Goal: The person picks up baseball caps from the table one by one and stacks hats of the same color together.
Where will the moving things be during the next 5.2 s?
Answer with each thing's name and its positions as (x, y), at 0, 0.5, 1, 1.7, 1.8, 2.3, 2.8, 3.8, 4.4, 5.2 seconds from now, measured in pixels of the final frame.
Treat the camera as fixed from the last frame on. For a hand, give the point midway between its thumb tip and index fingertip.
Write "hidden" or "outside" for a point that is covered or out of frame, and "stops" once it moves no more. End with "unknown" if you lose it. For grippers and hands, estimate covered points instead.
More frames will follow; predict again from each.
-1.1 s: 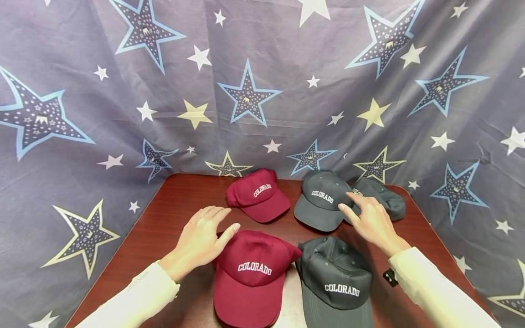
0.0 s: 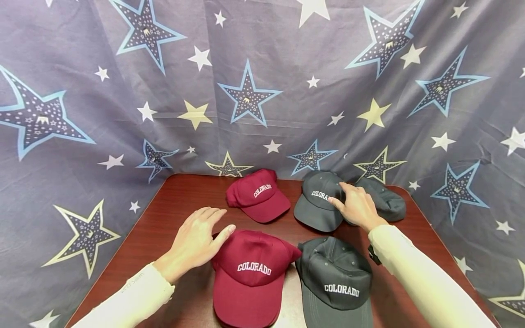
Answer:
dark gray Colorado baseball cap: (322, 200) (322, 200) (321, 200) (321, 206) (322, 205) (326, 200) (331, 204) (338, 231) (343, 252) (338, 274)
right hand: (327, 190) (326, 189) (325, 191) (328, 195) (328, 193) (334, 185) (339, 188) (349, 213) (352, 232) (349, 258)

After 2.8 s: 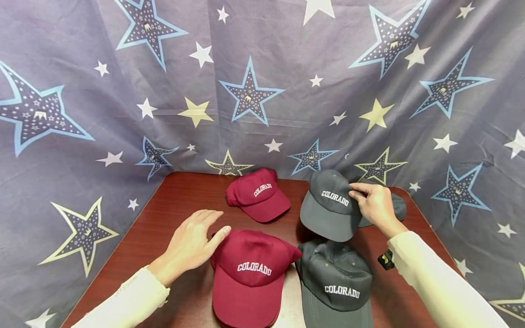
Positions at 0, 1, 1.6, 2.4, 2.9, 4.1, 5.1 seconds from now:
dark gray Colorado baseball cap: (332, 204) (340, 232) (345, 253) (339, 275) (340, 281) stops
right hand: (341, 188) (352, 214) (354, 233) (351, 259) (351, 268) (352, 255) (362, 215)

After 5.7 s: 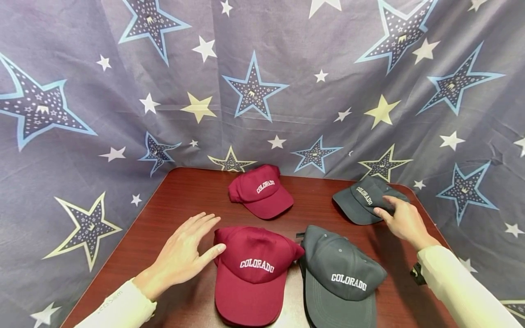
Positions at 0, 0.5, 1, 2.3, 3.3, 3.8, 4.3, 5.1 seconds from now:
dark gray Colorado baseball cap: (370, 200) (370, 200) (367, 199) (368, 206) (366, 208) (360, 223) (355, 245) (346, 268)
right hand: (370, 202) (371, 198) (371, 198) (380, 198) (385, 196) (381, 209) (375, 229) (360, 256)

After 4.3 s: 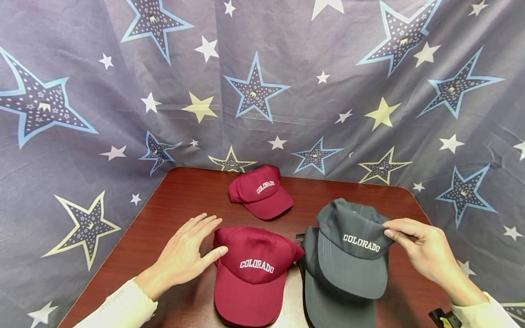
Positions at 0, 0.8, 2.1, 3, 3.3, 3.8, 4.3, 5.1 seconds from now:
dark gray Colorado baseball cap: (356, 246) (347, 269) (343, 272) stops
right hand: (376, 230) (360, 258) (354, 266) (370, 241) (374, 237) (378, 237) stops

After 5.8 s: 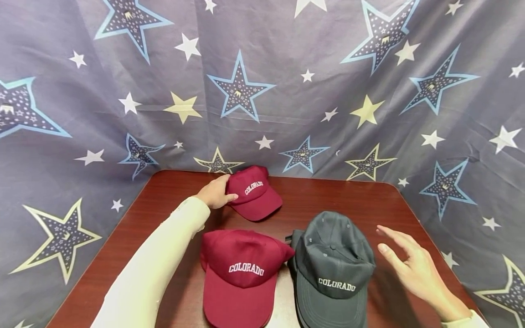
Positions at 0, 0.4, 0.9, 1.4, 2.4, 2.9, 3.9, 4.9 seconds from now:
maroon Colorado baseball cap: (253, 192) (256, 196) (258, 203) (251, 197) (247, 181) (249, 193) (248, 248) (244, 277)
left hand: (228, 185) (231, 190) (234, 196) (233, 183) (225, 159) (228, 165) (233, 213) (238, 245)

